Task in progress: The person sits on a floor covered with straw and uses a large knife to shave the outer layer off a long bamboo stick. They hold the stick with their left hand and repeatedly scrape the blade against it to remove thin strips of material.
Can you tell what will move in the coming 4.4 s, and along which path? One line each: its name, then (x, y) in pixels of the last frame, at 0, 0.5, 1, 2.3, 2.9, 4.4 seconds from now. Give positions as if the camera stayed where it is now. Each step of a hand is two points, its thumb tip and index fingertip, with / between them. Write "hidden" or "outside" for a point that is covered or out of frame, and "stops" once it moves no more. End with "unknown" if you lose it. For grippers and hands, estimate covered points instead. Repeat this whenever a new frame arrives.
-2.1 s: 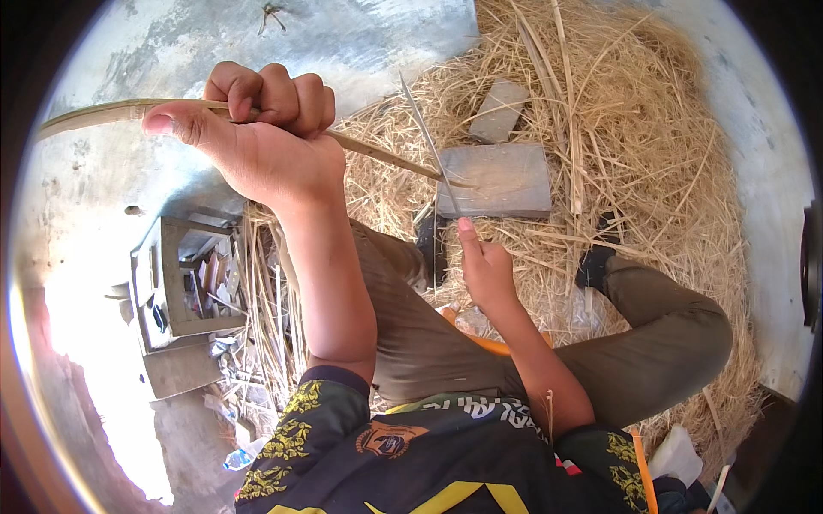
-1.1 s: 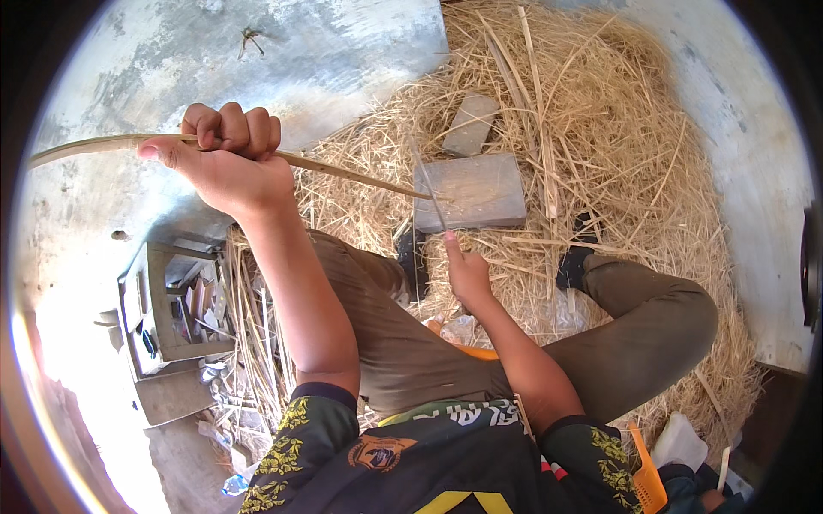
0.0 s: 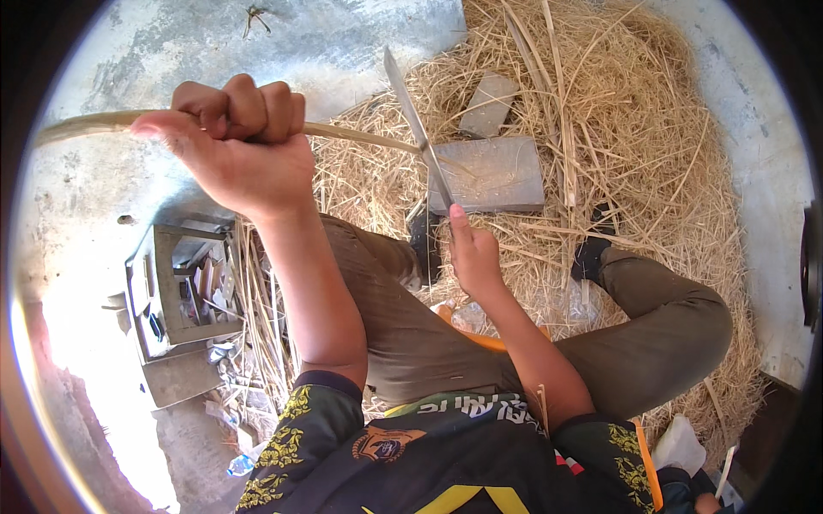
long bamboo stick: (315, 128) (345, 135) (346, 137) (336, 140) (329, 128) (305, 135)
large knife with wooden handle: (428, 154) (448, 151) (444, 148) (472, 179) (475, 190) (435, 160)
left hand: (130, 142)/(218, 136) (132, 152)/(241, 137) (129, 172)/(228, 154) (129, 157)/(229, 150) (123, 151)/(221, 137) (126, 159)/(212, 144)
right hand: (450, 212)/(458, 258) (462, 205)/(473, 253) (460, 202)/(473, 253) (476, 209)/(480, 252) (484, 222)/(483, 262) (447, 206)/(461, 247)

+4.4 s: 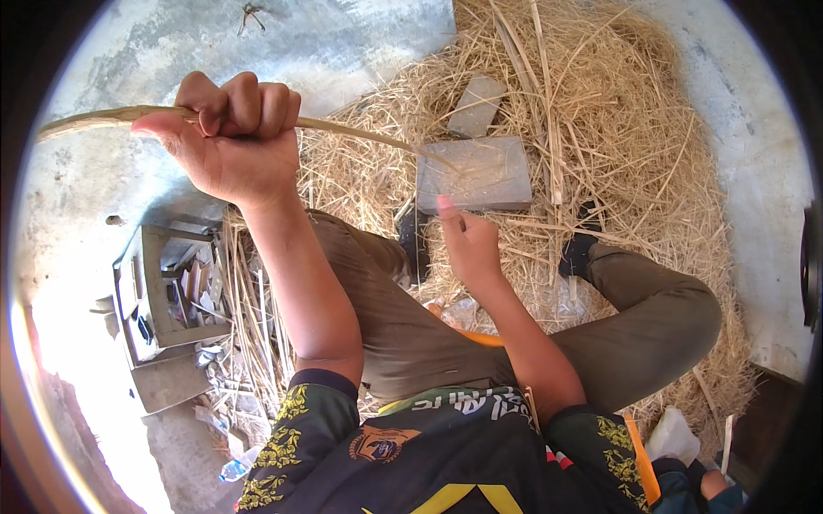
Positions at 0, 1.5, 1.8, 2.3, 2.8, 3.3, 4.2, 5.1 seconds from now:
long bamboo stick: (309, 123) (306, 117) (301, 118) (353, 132) (355, 132) (316, 131) (341, 127) (314, 126)
large knife with wooden handle: (428, 157) (475, 193) (445, 179) (440, 151) (435, 142) (404, 149) (426, 138) (414, 136)
left hand: (127, 140)/(213, 130) (128, 130)/(210, 124) (128, 131)/(211, 123) (129, 160)/(234, 135) (130, 174)/(241, 145) (123, 161)/(216, 145) (129, 159)/(229, 139) (124, 169)/(213, 138)
right hand: (440, 201)/(453, 243) (479, 226)/(482, 261) (454, 208)/(460, 245) (455, 198)/(462, 245) (450, 195)/(455, 249) (422, 205)/(432, 254) (446, 191)/(456, 243) (443, 196)/(445, 242)

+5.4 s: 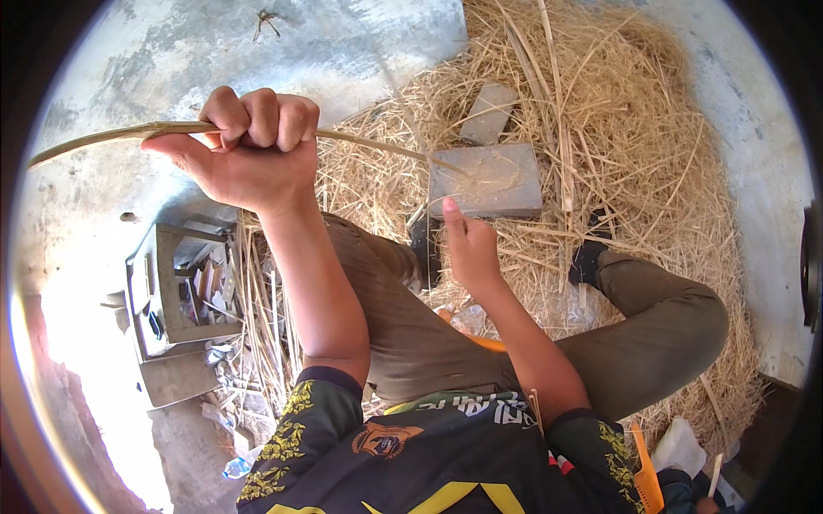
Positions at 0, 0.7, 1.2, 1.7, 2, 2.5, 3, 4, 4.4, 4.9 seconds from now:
long bamboo stick: (327, 134) (349, 137) (329, 131) (323, 130) (346, 131) (272, 124) (267, 123) (262, 123) (348, 127) (370, 139)
large knife with wooden handle: (426, 149) (437, 147) (455, 168) (439, 125) (483, 112) (422, 121) (419, 126) (424, 126) (455, 108) (437, 143)
left hand: (142, 166)/(229, 143) (144, 162)/(241, 138) (143, 160)/(230, 139) (144, 157)/(231, 136) (187, 114)/(294, 46) (389, 71)/(381, 73) (379, 61)/(372, 71) (389, 85)/(380, 73) (174, 88)/(291, 104) (153, 180)/(269, 141)
right hand: (447, 204)/(455, 247) (455, 200)/(466, 247) (467, 206)/(472, 251) (507, 186)/(457, 255) (546, 185)/(477, 261) (529, 182)/(469, 281) (523, 176)/(471, 290) (502, 187)/(465, 296) (495, 171)/(481, 244) (461, 201)/(466, 255)

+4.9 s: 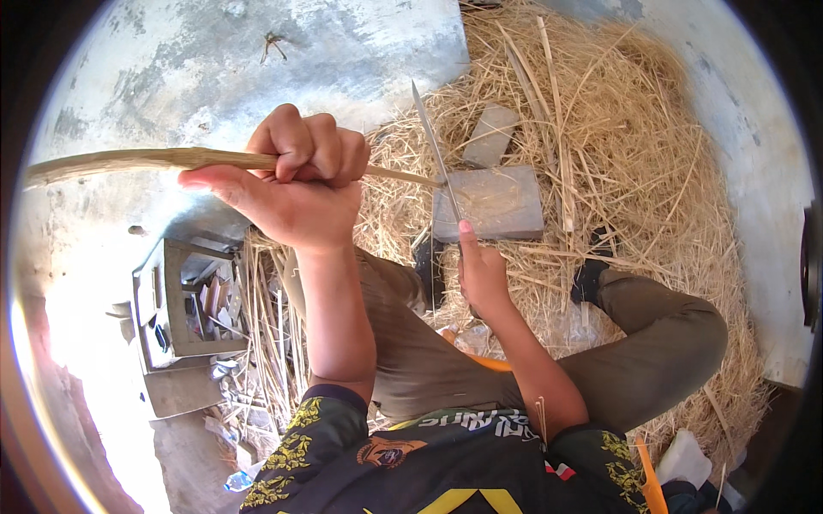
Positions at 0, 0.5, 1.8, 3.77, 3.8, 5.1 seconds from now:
long bamboo stick: (375, 171) (393, 172) (351, 162) (313, 160) stops
large knife with wooden handle: (441, 167) (455, 174) (439, 170) (454, 222) (462, 221) (441, 193)
left hand: (169, 204)/(279, 171) (171, 205)/(283, 171) (162, 194)/(258, 163) (151, 178)/(237, 157) stops
right hand: (464, 225)/(469, 277) (470, 217)/(470, 266) (456, 220)/(466, 269) (465, 246)/(471, 282) (472, 248)/(477, 285) (477, 227)/(459, 274)

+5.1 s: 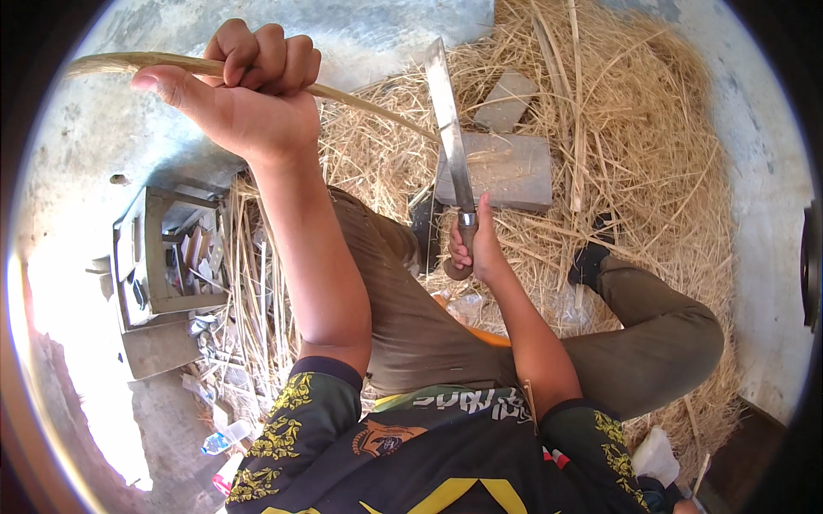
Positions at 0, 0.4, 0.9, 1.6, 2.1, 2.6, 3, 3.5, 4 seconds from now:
long bamboo stick: (324, 91) (321, 90) (322, 93) (313, 87) (309, 92) (309, 90) (313, 92) (304, 91) (298, 88)
large knife with wooden handle: (454, 152) (471, 137) (466, 179) (478, 189) (474, 188) (480, 187) (475, 188) (475, 188) (486, 184)
right hand: (489, 193)/(464, 240) (497, 184)/(469, 230) (470, 207)/(479, 247) (486, 223)/(489, 261) (483, 221)/(488, 259) (489, 218)/(491, 256) (484, 221)/(486, 260) (486, 220)/(488, 255) (490, 216)/(493, 250)

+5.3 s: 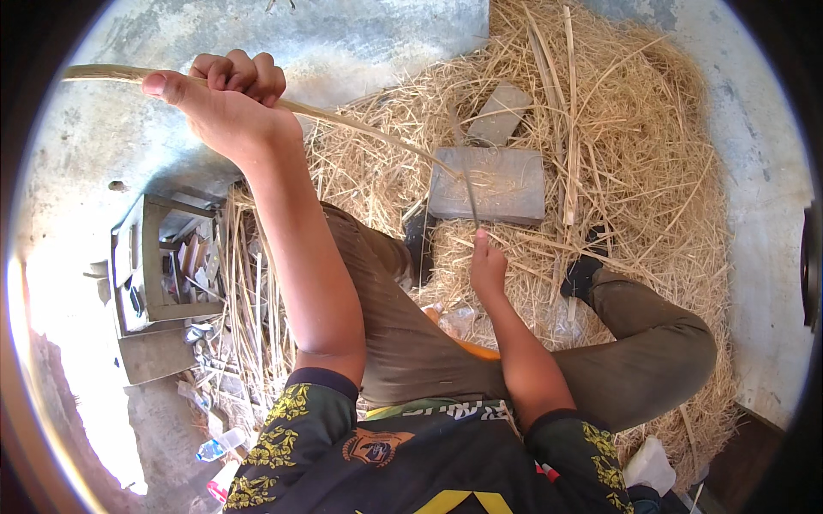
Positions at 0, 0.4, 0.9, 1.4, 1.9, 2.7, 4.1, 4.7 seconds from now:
long bamboo stick: (293, 108) (294, 109) (288, 108) (290, 107) (299, 103) (329, 97) (321, 98) (316, 97)
large knife with wooden handle: (471, 195) (478, 181) (471, 180) (472, 179) (469, 190) (517, 201) (485, 187) (477, 201)
left hand: (131, 105)/(219, 90) (134, 101)/(222, 86) (136, 92)/(219, 88) (143, 84)/(227, 85) (153, 70)/(230, 82) (194, 76)/(262, 77) (135, 82)/(237, 85) (140, 91)/(246, 71)
right hand: (477, 230)/(476, 265) (480, 220)/(474, 254) (478, 220)/(475, 253) (477, 218)/(475, 254) (477, 226)/(471, 264) (514, 225)/(496, 258) (482, 227)/(477, 252) (485, 234)/(482, 270)

